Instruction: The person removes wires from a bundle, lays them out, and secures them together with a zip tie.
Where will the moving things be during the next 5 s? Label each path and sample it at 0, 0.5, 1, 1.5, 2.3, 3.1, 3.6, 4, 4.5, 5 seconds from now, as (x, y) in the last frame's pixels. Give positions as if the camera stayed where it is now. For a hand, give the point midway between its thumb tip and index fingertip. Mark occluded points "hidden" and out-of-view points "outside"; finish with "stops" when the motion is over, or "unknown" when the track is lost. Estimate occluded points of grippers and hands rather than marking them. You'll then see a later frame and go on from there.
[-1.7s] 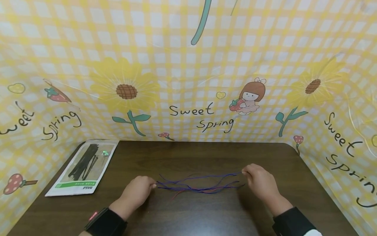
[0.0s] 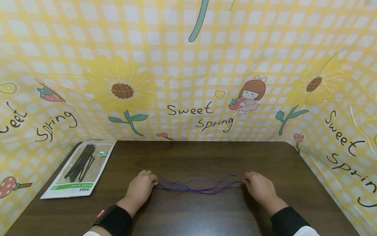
left hand: (152, 183) (151, 185) (156, 181) (152, 177) (109, 185) (62, 204) (63, 201) (64, 201) (68, 199) (68, 199)
right hand: (237, 180) (237, 182) (235, 182) (234, 177) (221, 187) (217, 189) stops

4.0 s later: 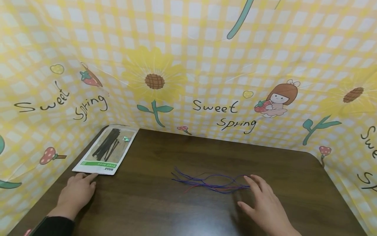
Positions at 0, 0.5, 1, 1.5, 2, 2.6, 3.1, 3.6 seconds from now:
left hand: (91, 177) (94, 176) (94, 176) (96, 174) (94, 176) (94, 176) (99, 173) (99, 170)

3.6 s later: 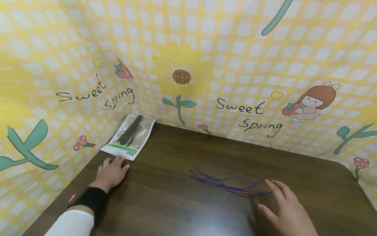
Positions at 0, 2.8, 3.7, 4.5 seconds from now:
white and green zip tie packet: (131, 136) hidden (134, 139) (137, 143)
right hand: (254, 192) (262, 196) stops

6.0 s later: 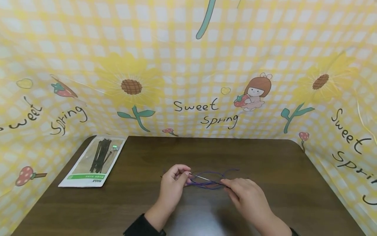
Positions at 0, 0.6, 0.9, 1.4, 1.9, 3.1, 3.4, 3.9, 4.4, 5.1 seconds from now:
black zip tie: (206, 179) (208, 181) (210, 182) (214, 184) (217, 192) (230, 199) (228, 201) (223, 202) (219, 197) (216, 193)
left hand: (184, 171) (184, 173) (186, 173) (189, 172) (195, 179) stops
right hand: (215, 185) (221, 184) (225, 186) (232, 191) (227, 202) (233, 208) (230, 208) (222, 206) (218, 200) (216, 196)

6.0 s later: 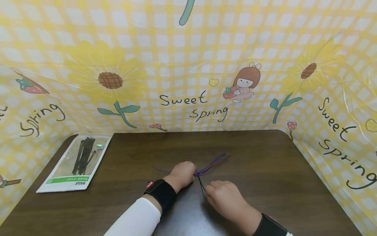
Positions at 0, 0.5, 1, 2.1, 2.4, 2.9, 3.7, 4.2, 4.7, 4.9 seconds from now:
black zip tie: (204, 188) (199, 184) (199, 174) (203, 174) (203, 174) (201, 172) (201, 170) (204, 168) (204, 165) (204, 165)
left hand: (185, 175) (185, 177) (185, 178) (193, 154) (195, 159) (193, 158) (198, 163) stops
right hand: (205, 193) (199, 191) (198, 190) (203, 187) (202, 187) (203, 180) (201, 169) (202, 166) stops

